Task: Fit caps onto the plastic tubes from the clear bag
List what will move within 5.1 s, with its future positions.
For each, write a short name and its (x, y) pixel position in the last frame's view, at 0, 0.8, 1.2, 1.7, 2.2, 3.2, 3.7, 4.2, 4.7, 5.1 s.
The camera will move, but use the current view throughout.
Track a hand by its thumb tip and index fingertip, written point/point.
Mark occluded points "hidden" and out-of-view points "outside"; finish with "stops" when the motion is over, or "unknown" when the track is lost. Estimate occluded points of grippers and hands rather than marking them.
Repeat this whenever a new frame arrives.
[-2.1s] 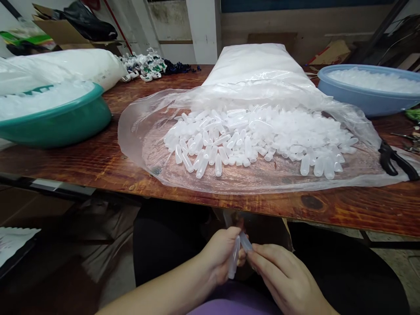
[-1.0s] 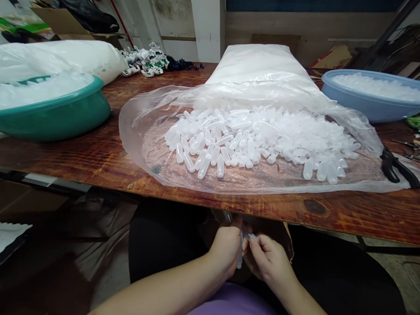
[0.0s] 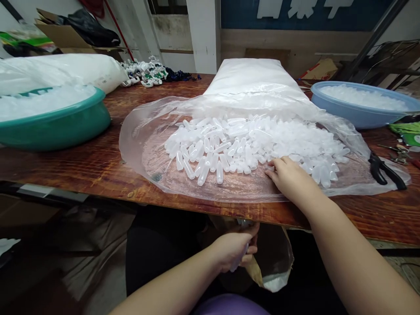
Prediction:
clear plastic tube: (244, 224) (247, 234) (260, 241) (258, 243) (258, 239) hidden hidden hidden hidden hidden
clear plastic tube: (238, 259) (251, 280) (235, 270) hidden hidden hidden (234, 250) (244, 245) (256, 256) (254, 251)
small translucent cap: hidden (261, 245) (272, 246) (269, 248) (267, 243) hidden hidden hidden hidden hidden
small translucent cap: hidden hidden hidden hidden hidden hidden hidden (261, 238) (264, 256) (267, 251)
left hand: (262, 221)/(255, 243) (254, 223)/(267, 256) (257, 230)/(257, 242) (257, 233)/(254, 243) (251, 231)/(250, 239) (271, 227)/(262, 231) (233, 226)/(230, 227) (239, 240)/(242, 227) (259, 249)/(255, 263) (256, 255)/(258, 258)
right hand: (269, 170)/(268, 167) (258, 247)/(253, 240) (266, 248)/(262, 243) (266, 249)/(263, 250) (269, 237)/(264, 252) (302, 191)/(297, 189) (289, 170)/(286, 170) (267, 243)/(262, 238) (278, 270)/(262, 256) (268, 260)/(262, 254)

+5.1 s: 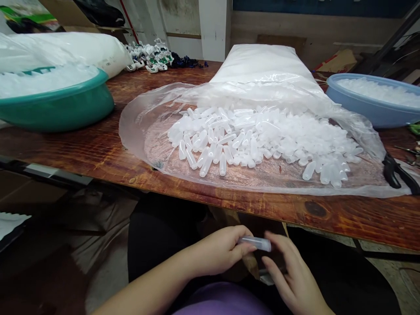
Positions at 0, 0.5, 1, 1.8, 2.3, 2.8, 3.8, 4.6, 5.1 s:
clear plastic tube: hidden hidden hidden hidden (249, 223) (259, 256) (263, 259) hidden hidden
small translucent cap: hidden hidden hidden (280, 190) (266, 220) (270, 236) (276, 263) hidden hidden
small translucent cap: hidden hidden hidden hidden hidden hidden hidden (285, 153) (272, 183)
left hand: (255, 247)/(256, 251) (255, 250)/(258, 255) (252, 250)/(261, 233) (182, 144)/(175, 146) (231, 224)/(245, 208) (252, 259)/(265, 254) (259, 261)/(266, 260) (191, 173)/(211, 171) (202, 179)/(210, 176)
right hand: (267, 253)/(260, 246) (262, 231)/(259, 257) (301, 165)/(297, 159) (277, 199)/(278, 190) (273, 228)/(264, 214) unknown

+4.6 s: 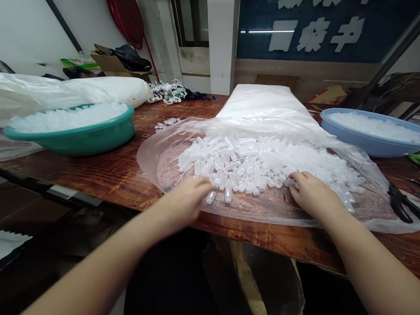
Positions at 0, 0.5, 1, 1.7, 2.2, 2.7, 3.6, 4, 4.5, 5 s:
clear plastic tube: hidden (216, 207) (275, 309) (267, 285) (274, 291) hidden hidden hidden hidden hidden
clear plastic tube: hidden hidden hidden hidden hidden hidden (259, 261) (257, 286) (255, 294) (265, 302)
small translucent cap: (289, 182) (278, 216) outside (283, 287) (284, 294) hidden hidden hidden hidden hidden
small translucent cap: hidden hidden hidden hidden hidden hidden (277, 268) (268, 292) (265, 300) (274, 311)
left hand: (201, 202)/(219, 200) (211, 208)/(218, 205) (274, 294)/(266, 313) (265, 298)/(271, 292) (270, 300)/(274, 300) (248, 275)/(263, 266) (245, 261)/(260, 256) (250, 286)/(260, 288) (259, 274)/(246, 295) (258, 286)/(259, 298)
right hand: (291, 183)/(290, 181) (277, 222)/(271, 206) outside (287, 291)/(286, 308) (282, 271)/(286, 307) (288, 187)/(292, 187) (276, 274)/(264, 248) outside/(264, 290) outside/(263, 300) (272, 289)/outside

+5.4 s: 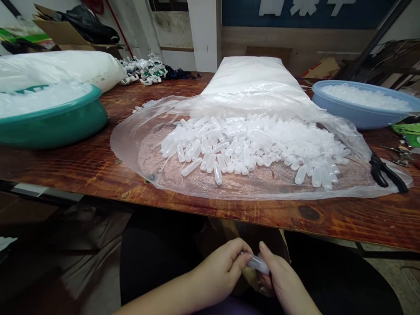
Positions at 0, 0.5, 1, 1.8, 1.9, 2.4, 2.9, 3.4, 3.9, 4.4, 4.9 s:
clear plastic tube: (256, 262) (250, 232) hidden hidden hidden hidden hidden hidden hidden hidden hidden
clear plastic tube: hidden hidden hidden (248, 235) (248, 247) (248, 247) (251, 246) hidden hidden hidden hidden
clear plastic tube: hidden hidden hidden hidden hidden hidden hidden hidden hidden (240, 236) (253, 245)
small translucent cap: (265, 268) (256, 230) hidden hidden hidden hidden hidden hidden hidden hidden hidden
small translucent cap: hidden hidden hidden (260, 236) (259, 249) (260, 248) (258, 246) hidden hidden hidden hidden
small translucent cap: hidden hidden hidden hidden hidden hidden hidden hidden (271, 166) (255, 238) (264, 247)
left hand: (251, 253)/(251, 262) (250, 233)/(251, 242) (211, 183)/(223, 180) (242, 240)/(256, 233) (242, 251)/(255, 247) (240, 252)/(250, 249) (242, 252)/(253, 248) (263, 277)/(261, 241) (188, 167)/(185, 168) (233, 244)/(247, 233) (241, 249)/(255, 242)
right hand: (261, 244)/(265, 274) (262, 241)/(275, 262) (289, 166)/(299, 164) (276, 255)/(259, 240) (273, 265)/(256, 249) (263, 252)/(253, 247) (258, 240)/(255, 253) (267, 163)/(268, 161) (268, 171)/(268, 170) (262, 248)/(248, 236) (267, 241)/(261, 252)

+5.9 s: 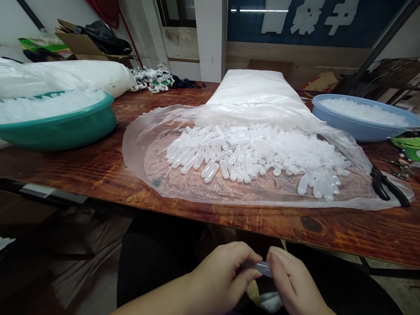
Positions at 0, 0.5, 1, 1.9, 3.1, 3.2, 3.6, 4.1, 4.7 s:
clear plastic tube: hidden hidden hidden (260, 282) (261, 258) (263, 247) hidden hidden hidden
clear plastic tube: hidden hidden hidden (242, 275) (253, 264) (255, 253) (246, 253) (240, 255) (244, 255)
small translucent cap: hidden hidden (252, 182) (271, 286) (268, 260) (268, 248) hidden hidden hidden
small translucent cap: hidden hidden hidden hidden hidden hidden (274, 173) (261, 266) (257, 265)
left hand: (257, 277)/(261, 271) (262, 251)/(258, 252) (208, 171)/(207, 170) (267, 295)/(263, 285) (248, 267)/(263, 251) (253, 258)/(265, 239) (259, 259)/(253, 261) (248, 250)/(244, 250) (253, 245)/(245, 252)
right hand: (276, 260)/(278, 284) (249, 179)/(250, 175) (251, 187)/(252, 184) (283, 293)/(265, 285) (282, 242)/(278, 245) (292, 204)/(287, 200) (275, 174)/(277, 173) (266, 276)/(249, 259) (262, 274)/(252, 264)

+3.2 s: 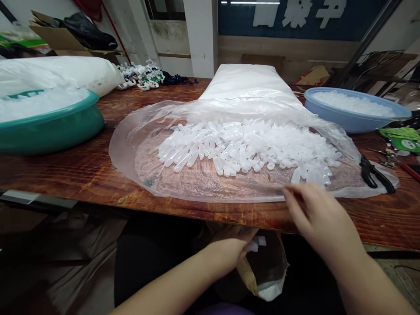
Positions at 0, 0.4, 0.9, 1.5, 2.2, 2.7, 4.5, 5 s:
clear plastic tube: (251, 247) (242, 247) (235, 250) (239, 249) (244, 252) (261, 236) hidden hidden
small translucent cap: hidden (267, 168) (255, 259) (252, 258) (254, 259) (268, 238) hidden hidden
left hand: (249, 251)/(260, 232) (255, 252)/(249, 254) (242, 244)/(239, 244) (247, 239)/(240, 246) (249, 241)/(246, 250) (265, 229)/(266, 236) (185, 159)/(178, 154) (172, 160)/(179, 158)
right hand: (284, 196)/(280, 193) (268, 168)/(270, 168) (260, 268)/(244, 253) (257, 267)/(247, 258) (251, 248)/(258, 274) (269, 211)/(267, 219) (261, 192)/(256, 190) (268, 193)/(263, 185)

